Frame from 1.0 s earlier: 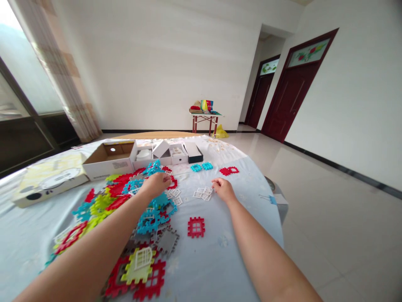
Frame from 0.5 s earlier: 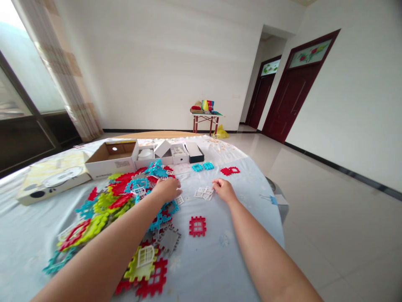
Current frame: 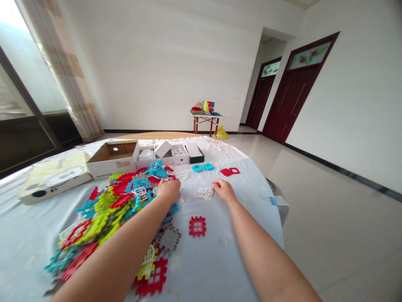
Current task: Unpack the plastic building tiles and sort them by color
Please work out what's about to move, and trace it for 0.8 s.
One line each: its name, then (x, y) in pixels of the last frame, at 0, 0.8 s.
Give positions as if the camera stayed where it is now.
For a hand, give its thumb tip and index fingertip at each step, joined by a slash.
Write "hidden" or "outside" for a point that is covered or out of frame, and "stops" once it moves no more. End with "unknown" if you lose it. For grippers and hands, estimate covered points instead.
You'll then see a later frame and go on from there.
white lattice window piece: (179, 194) (189, 185)
left hand: (178, 192)/(179, 190) (188, 186)/(188, 186)

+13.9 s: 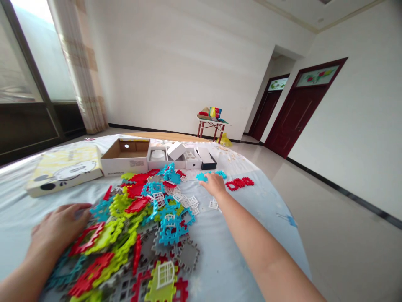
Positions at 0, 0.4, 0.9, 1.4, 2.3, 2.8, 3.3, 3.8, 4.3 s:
white lattice window piece: hidden hidden hidden (184, 182) (216, 190) (217, 195) stops
white lattice window piece: hidden hidden hidden hidden (194, 201) (192, 201) (206, 190) (217, 199) (217, 199)
right hand: (201, 183)/(205, 178) (198, 189)/(198, 187) (193, 186)/(192, 183) (182, 189)/(181, 183) (215, 190)/(212, 189) (193, 208)/(188, 200) (207, 192)/(202, 190) (220, 188)/(215, 185) (197, 214)/(191, 205)

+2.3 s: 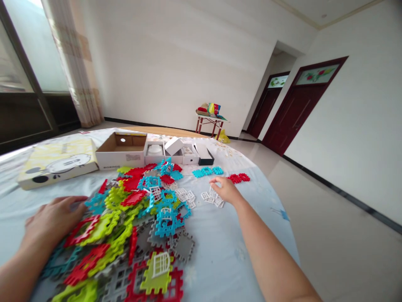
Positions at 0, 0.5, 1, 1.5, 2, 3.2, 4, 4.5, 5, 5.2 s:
white lattice window piece: (190, 195) (188, 196) (202, 185) (213, 194) stops
white lattice window piece: (192, 204) (192, 204) (192, 204) (192, 204) (191, 203) (192, 204) (220, 203) stops
right hand: (211, 185)/(208, 184) (189, 202)/(184, 194) (203, 187)/(198, 185) (216, 184)/(211, 180) (192, 208)/(187, 199) (192, 212)/(192, 202) (226, 189)/(223, 188) (213, 193)/(210, 191) (224, 189)/(221, 188) (224, 189)/(221, 187)

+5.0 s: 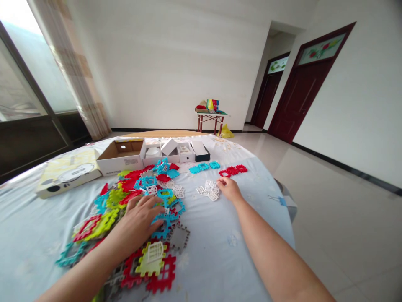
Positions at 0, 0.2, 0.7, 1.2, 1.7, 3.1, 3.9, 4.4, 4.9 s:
blue square tile: (165, 195) (166, 196) (185, 186) (191, 172) (193, 169) stops
white lattice window piece: (179, 191) (179, 191) (179, 191) (179, 191) (179, 191) (197, 182) (200, 190) stops
left hand: (164, 221)/(167, 214) (172, 207)/(170, 205) (186, 189)/(189, 183) (192, 182)/(193, 167) (197, 172)/(195, 157) (195, 180)/(194, 182) (180, 194)/(178, 191) (181, 176)/(179, 183) (183, 180)/(180, 183)

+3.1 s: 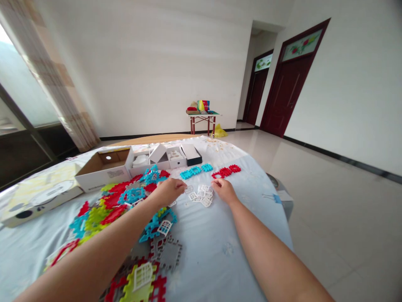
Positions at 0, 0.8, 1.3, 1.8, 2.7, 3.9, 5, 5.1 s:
blue square tile: hidden hidden hidden hidden hidden (169, 194) (174, 189) (175, 183)
white lattice window piece: (188, 189) (193, 196) stops
left hand: (184, 188)/(185, 189) (170, 204)/(168, 201) (170, 184)/(168, 192) (172, 189)/(170, 192) (176, 182)/(176, 185) (171, 193)/(171, 193) (172, 195)/(174, 182) (175, 188)/(174, 177)

